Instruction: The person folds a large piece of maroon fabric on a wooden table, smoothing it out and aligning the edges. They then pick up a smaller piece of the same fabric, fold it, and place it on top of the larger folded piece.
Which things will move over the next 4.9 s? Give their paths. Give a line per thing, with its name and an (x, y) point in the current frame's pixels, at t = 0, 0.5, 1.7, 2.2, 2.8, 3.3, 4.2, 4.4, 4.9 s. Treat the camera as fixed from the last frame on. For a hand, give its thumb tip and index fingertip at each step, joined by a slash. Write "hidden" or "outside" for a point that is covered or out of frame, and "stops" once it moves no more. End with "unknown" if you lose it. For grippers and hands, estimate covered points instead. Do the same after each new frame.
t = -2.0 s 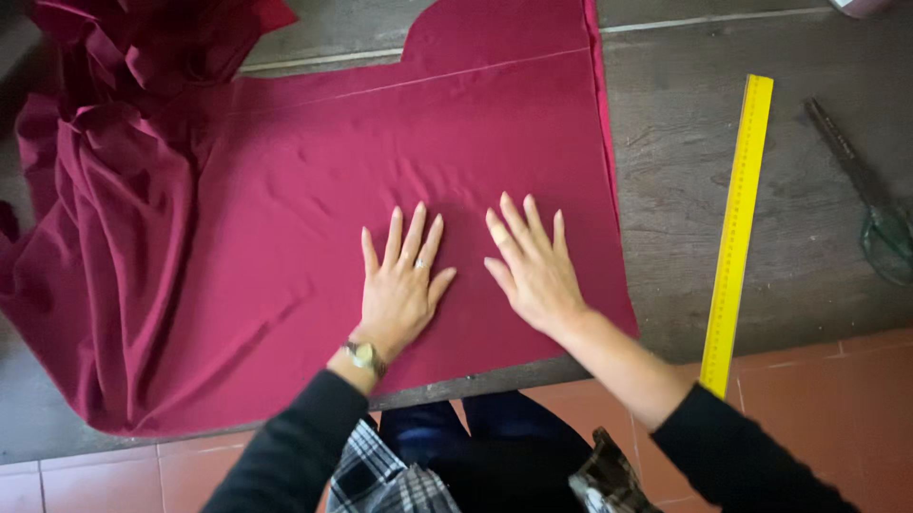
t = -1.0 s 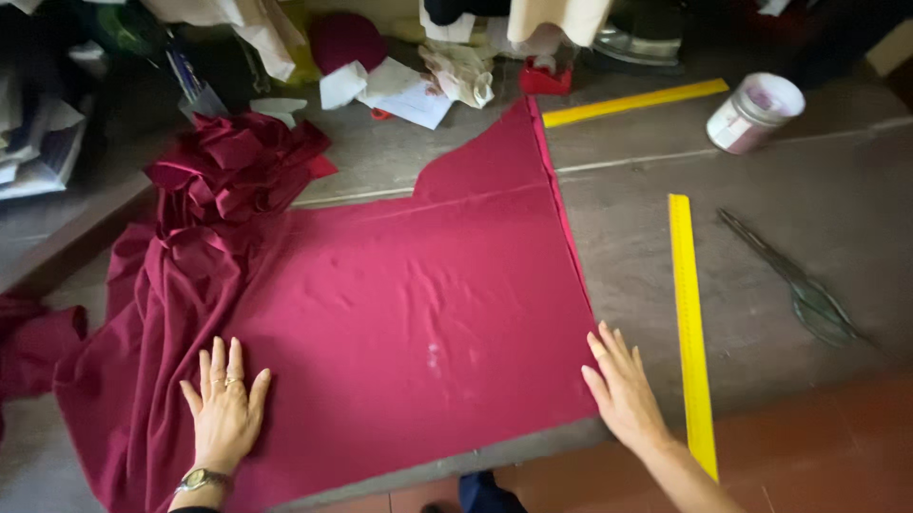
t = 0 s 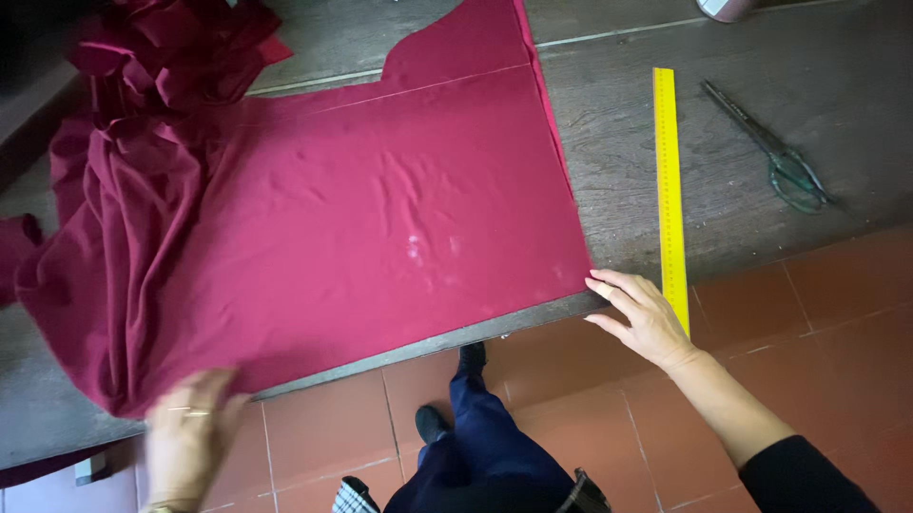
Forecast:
large maroon fabric panel with chalk line: (349, 235) (354, 236) (356, 238) (352, 239) (359, 236) (355, 237) (366, 223) (366, 223) (374, 169)
left hand: (243, 402)/(227, 369) (315, 387)/(314, 371) (307, 388)/(313, 380) (244, 372)/(229, 351) (227, 368)/(208, 341) (304, 384)/(318, 372) (375, 187)/(352, 159) (399, 158)/(380, 132) (437, 139)/(429, 117)
right hand: (590, 317)/(588, 281) (593, 312)/(592, 298) (596, 312)/(597, 309) (595, 314)/(595, 297) (592, 314)/(590, 303) (592, 308)/(593, 306) (540, 94)/(536, 79) (551, 38)/(544, 40) outside

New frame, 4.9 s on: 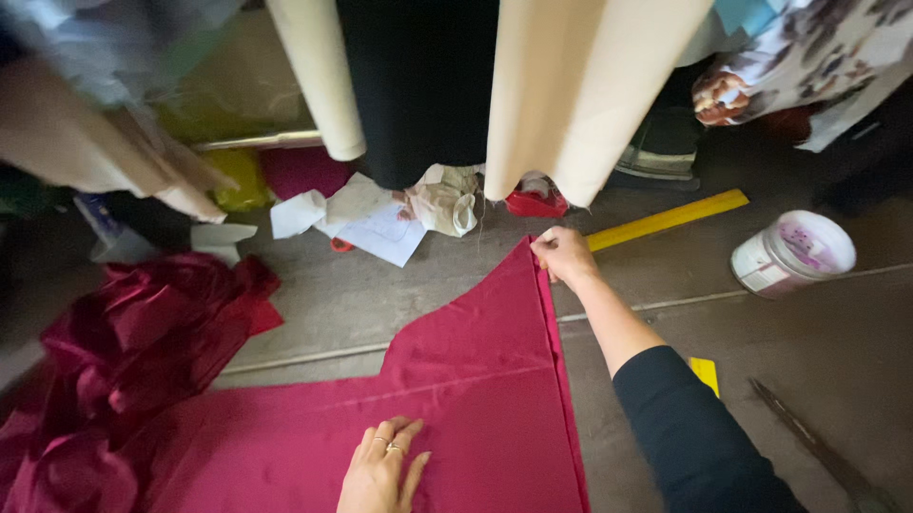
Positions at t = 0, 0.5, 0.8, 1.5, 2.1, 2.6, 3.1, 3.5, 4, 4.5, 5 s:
large maroon fabric panel with chalk line: (357, 449) (372, 420) (369, 423) (375, 424) outside stops
left hand: (427, 456)/(421, 422) (476, 361)/(473, 341) (479, 322)/(477, 302) (527, 311)/(532, 284) (499, 346)/(503, 303) outside outside outside outside outside outside
right hand: (534, 244)/(536, 248) (531, 249)/(530, 253) (530, 289)/(541, 301) (533, 308)/(537, 260) (539, 289)/(535, 263) (502, 351)/(495, 329) (453, 393)/(441, 361) (444, 389)/(444, 358) (396, 417)/(390, 388) outside outside

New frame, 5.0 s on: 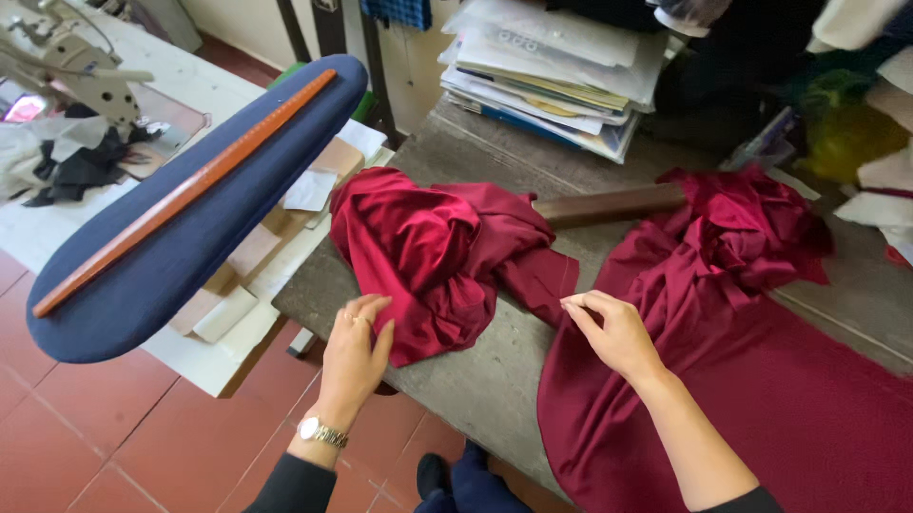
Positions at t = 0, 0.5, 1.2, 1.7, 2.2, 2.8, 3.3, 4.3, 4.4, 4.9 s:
smaller maroon satin piece: (431, 259) (434, 262) (404, 272) (411, 281) (425, 234) (452, 277) (433, 243) hidden hidden hidden
narrow maroon fabric strip: hidden hidden hidden hidden (324, 343) (324, 343) (324, 343) (324, 343) (324, 343) (309, 326)
left hand: (391, 326)/(391, 304) (380, 256)/(345, 246) (332, 253)/(352, 216) (354, 265)/(317, 257) (329, 121)/(339, 134) (361, 257)/(344, 240) (295, 322)/(284, 307) outside/(208, 493) (179, 499)/(186, 474) (259, 437)/(234, 401)
right hand: (567, 307)/(560, 307) (483, 242)/(480, 208) (444, 358)/(437, 357) (435, 387)/(438, 331) (617, 195)/(620, 180) (534, 279)/(526, 279) (387, 311)/(383, 316) (440, 383)/(434, 368) (432, 359)/(423, 348) (351, 298)/(350, 319)

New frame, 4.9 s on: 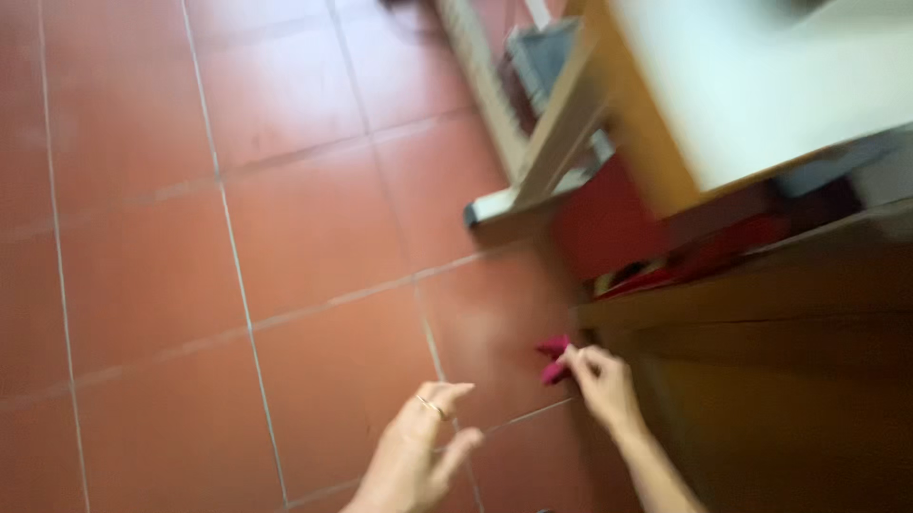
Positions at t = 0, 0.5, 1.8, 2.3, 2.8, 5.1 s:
smaller maroon satin piece: hidden (736, 420) (736, 420) (742, 284) (743, 311) (869, 227)
narrow maroon fabric strip: (556, 359) (580, 393) (525, 162) stops
left hand: (479, 440)/(473, 392) (467, 478)/(482, 445) (497, 219)/(511, 184) (623, 279)/(654, 270) (653, 357)/(675, 329) (737, 117)/(760, 100)
right hand: (570, 353)/(556, 372) (667, 386)/(643, 362) (852, 375)/(854, 361) (856, 385)/(855, 359) (719, 400)/(760, 361) outside

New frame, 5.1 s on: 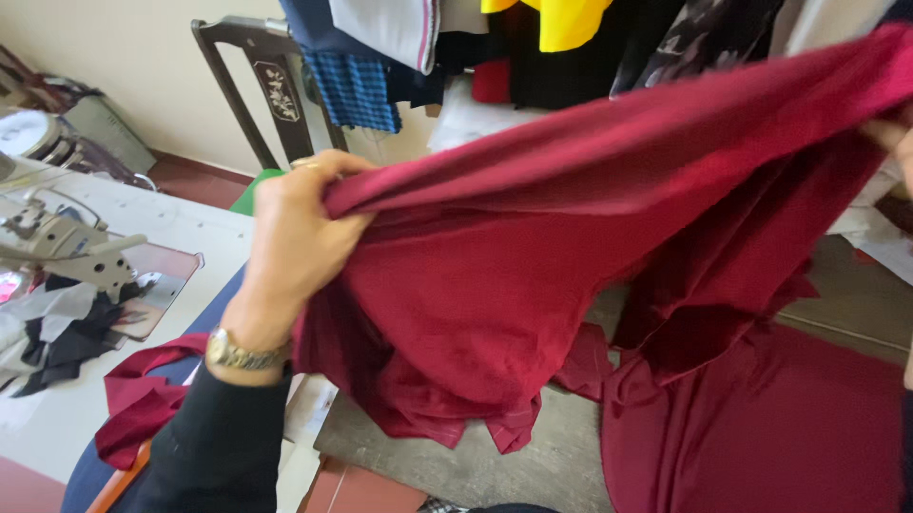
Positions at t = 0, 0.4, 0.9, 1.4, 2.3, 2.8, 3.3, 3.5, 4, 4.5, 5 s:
smaller maroon satin piece: (542, 256) (517, 319) (612, 255) (586, 237) (580, 322) (582, 309) (593, 292) (603, 314) (607, 300) (594, 291) (595, 299)
left hand: (369, 205)/(377, 176) (539, 241)/(548, 214) (373, 245)/(394, 220) (405, 125)/(403, 127) (440, 323)/(429, 311) (438, 320)/(431, 313) (466, 269)/(466, 263) (493, 279)/(493, 270) (498, 320)/(485, 299) (510, 371)/(527, 351) (510, 352)/(492, 318)
right hand: outside/(896, 70) (584, 241)/(571, 222) (785, 120)/(784, 102) unknown

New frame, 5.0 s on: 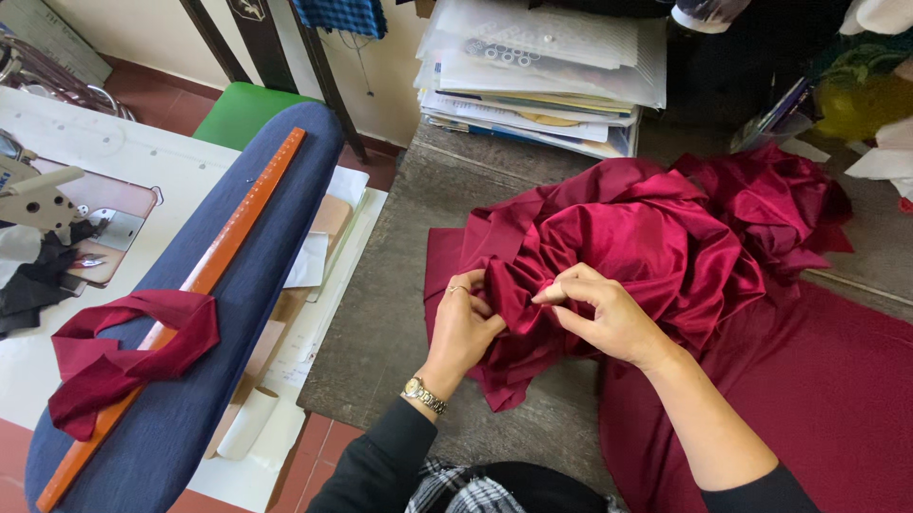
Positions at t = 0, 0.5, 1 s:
left hand: (503, 316)/(485, 275) (498, 280)/(498, 269) (505, 267)/(508, 255)
right hand: (550, 312)/(538, 303) (577, 316)/(565, 315) (515, 286)/(512, 282)

